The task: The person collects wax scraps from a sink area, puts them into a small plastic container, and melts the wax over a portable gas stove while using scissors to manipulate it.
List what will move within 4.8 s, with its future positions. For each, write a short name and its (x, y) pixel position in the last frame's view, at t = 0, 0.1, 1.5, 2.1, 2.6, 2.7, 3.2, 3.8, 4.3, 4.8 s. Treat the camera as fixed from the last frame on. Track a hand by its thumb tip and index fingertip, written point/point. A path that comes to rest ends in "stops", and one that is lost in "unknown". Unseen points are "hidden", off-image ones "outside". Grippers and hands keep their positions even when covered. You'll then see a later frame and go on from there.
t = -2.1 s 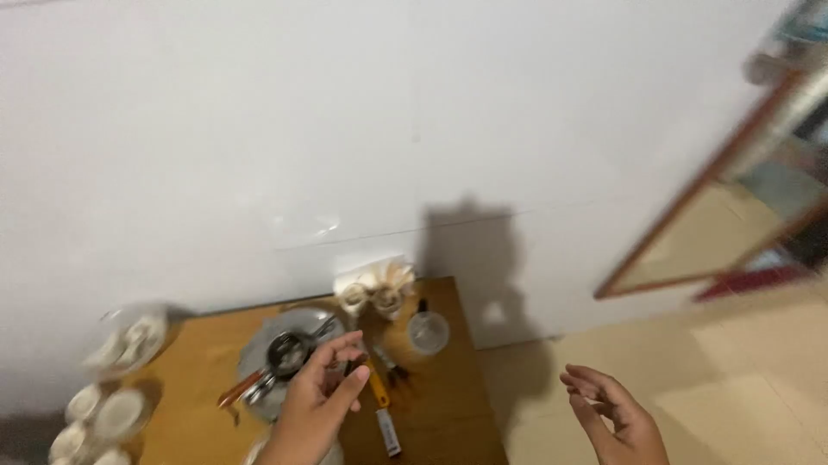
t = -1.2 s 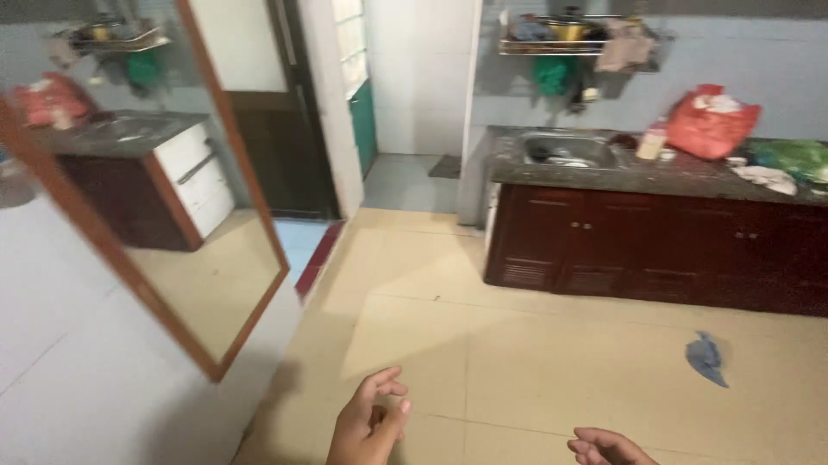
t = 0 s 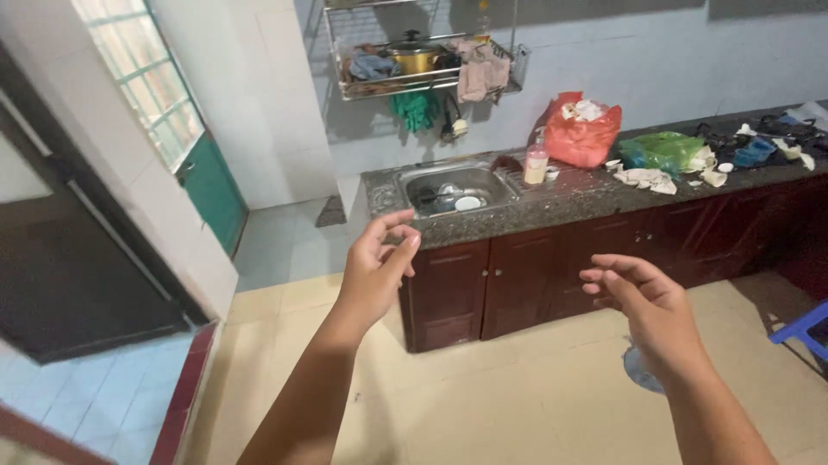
left hand: (414, 236)/(414, 213) (444, 216)/(443, 197) (497, 120)/(497, 122) (542, 105)/(536, 105) (598, 106)/(586, 108) (616, 111)/(604, 115) (662, 110)/(650, 112) (669, 116)/(658, 119) (678, 159)/(677, 149) (681, 164)/(670, 167)
right hand: (607, 274)/(595, 260) (614, 242)/(604, 230) (573, 130)/(568, 132) (602, 106)/(595, 108) (642, 102)/(635, 104) (655, 105)/(646, 109) (706, 97)/(695, 100) (687, 101)/(678, 106) (674, 148)/(669, 152) (674, 154)/(664, 156)

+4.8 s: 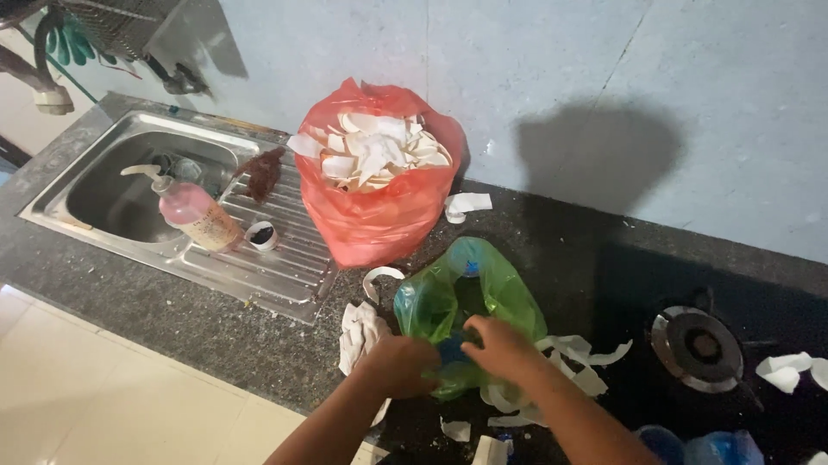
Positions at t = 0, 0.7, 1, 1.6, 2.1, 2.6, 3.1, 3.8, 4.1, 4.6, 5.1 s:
green plastic bag: (466, 310) (487, 318) (492, 316) (514, 352) stops
open clear plastic cup with blue wax: (660, 444) (660, 456) (632, 432) (528, 331) (528, 331) (536, 297) (545, 301) (558, 306) (557, 305) (553, 299) (557, 292)
left hand: (435, 383)/(431, 366) (511, 337)/(506, 334) (509, 334)/(509, 326) (521, 335)/(522, 302) (523, 354)/(531, 297) (531, 353)/(535, 255) (554, 361)/(541, 257) (566, 357)/(546, 263) (565, 353)/(544, 262) (560, 341)/(539, 262) (561, 340)/(551, 245)
right hand: (465, 346)/(466, 329) (665, 423)/(656, 402) (627, 415)/(635, 410) (543, 319)/(544, 317) (548, 316)/(546, 309) (574, 303)/(566, 278) (552, 299)/(571, 278) (573, 284)/(575, 279) (571, 286)/(572, 281) (566, 293)/(578, 255) (564, 293)/(558, 289)

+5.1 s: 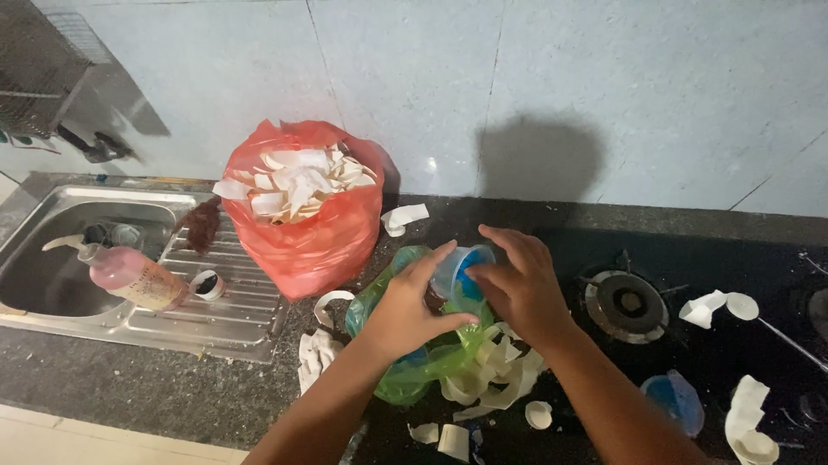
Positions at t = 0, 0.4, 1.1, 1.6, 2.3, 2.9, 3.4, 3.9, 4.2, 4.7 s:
green plastic bag: (414, 333) (414, 333) (414, 333) (414, 333) (414, 333) (428, 326) (414, 322) (414, 322) (407, 318) (385, 322)
open clear plastic cup with blue wax: (463, 275) (461, 276) (430, 255) (447, 260) (483, 289) (576, 343) stops
sealed cup with blue printed lid: hidden hidden (408, 355) (408, 355) (408, 355) (408, 355) (408, 355) (408, 355) (402, 350) (414, 295)
left hand: (474, 318)/(451, 236) (471, 318)/(451, 235) (455, 295)/(419, 238) (439, 271)/(434, 248) (459, 312)/(444, 246) (413, 302)/(412, 288) (383, 361)/(381, 353) (366, 381)/(366, 354) (356, 371)/(349, 336) (400, 316)/(386, 282)
right hand: (477, 276)/(470, 273) (472, 271)/(470, 262) (462, 282)/(463, 238) (485, 251)/(474, 244) (502, 287)/(504, 267) (591, 339)/(599, 340) (471, 329)/(473, 320) (414, 347)/(423, 343) (417, 345)/(430, 346) (435, 294)/(439, 299)

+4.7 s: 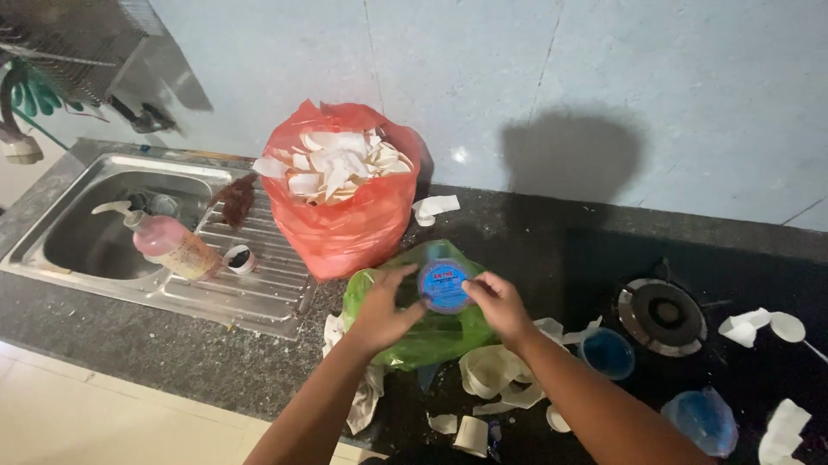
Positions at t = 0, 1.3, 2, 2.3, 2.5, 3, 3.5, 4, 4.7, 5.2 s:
open clear plastic cup with blue wax: (605, 354) (559, 274) (504, 247) (500, 251) (497, 253) (491, 256) (495, 256) (504, 260) (523, 286) (483, 284)
sealed cup with blue printed lid: (444, 285) (469, 333) (487, 322) (483, 326) (480, 327) (474, 329) (481, 331) (483, 332) (496, 349) (457, 346)
left hand: (427, 305)/(414, 270) (489, 292)/(478, 295) (498, 270)/(485, 240) (494, 276)/(483, 239) (489, 278)/(481, 244) (481, 278)/(471, 244) (497, 281)/(471, 246) (496, 283)/(479, 245) (522, 304)/(497, 267) (478, 298)/(457, 267)
right hand: (460, 287)/(464, 292) (579, 267)/(576, 264) (517, 257)/(521, 225) (512, 259)/(505, 230) (506, 260)/(503, 243) (504, 262)/(499, 239) (504, 263)/(503, 245) (503, 272)/(511, 249) (523, 297)/(525, 276) (488, 293)/(487, 268)

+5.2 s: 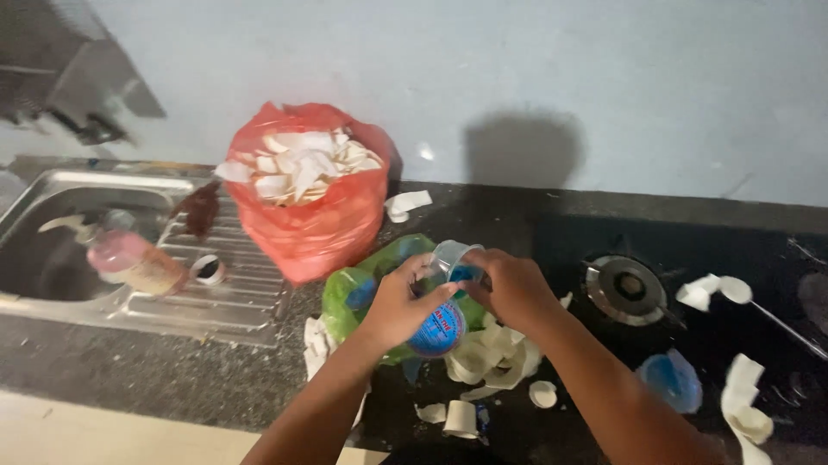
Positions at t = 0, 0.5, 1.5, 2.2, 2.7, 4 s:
open clear plastic cup with blue wax: (457, 267) (322, 293) outside outside outside hidden
sealed cup with blue printed lid: (436, 327) (309, 362) outside outside outside hidden
left hand: (453, 282)/(431, 255) (320, 310)/(305, 303) outside outside outside unknown
right hand: (462, 277)/(460, 254) (341, 310)/(335, 288) outside outside outside unknown

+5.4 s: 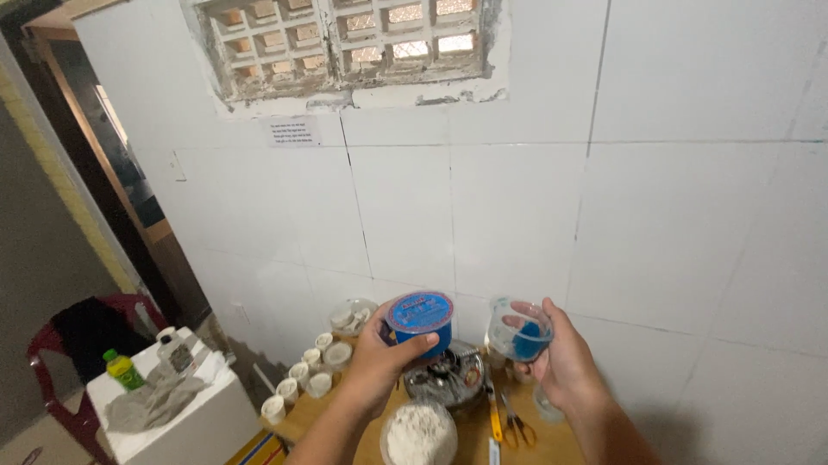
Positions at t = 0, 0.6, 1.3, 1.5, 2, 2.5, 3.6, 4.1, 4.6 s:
open clear plastic cup with blue wax: (519, 329) (488, 282) (477, 336) (468, 342) (462, 315) (468, 329) (482, 369) (489, 378) (490, 385)
sealed cup with blue printed lid: (419, 323) (426, 288) (417, 308) (412, 311) (400, 302) (410, 317) (402, 355) (405, 367) (405, 372)
left hand: (434, 335)/(416, 306) (440, 308)/(421, 271) (419, 331)/(421, 289) (412, 336)/(414, 291) (404, 321)/(403, 288) (414, 335)/(412, 300) (406, 373)/(400, 338) (410, 388)/(400, 347) (412, 391)/(402, 352)
right hand: (548, 303)/(511, 308) (510, 263)/(485, 262) (498, 323)/(487, 318) (486, 330)/(474, 325) (481, 305)/(463, 304) (464, 347)/(474, 312) (497, 364)/(487, 351) (507, 370)/(494, 360) (509, 374)/(497, 368)

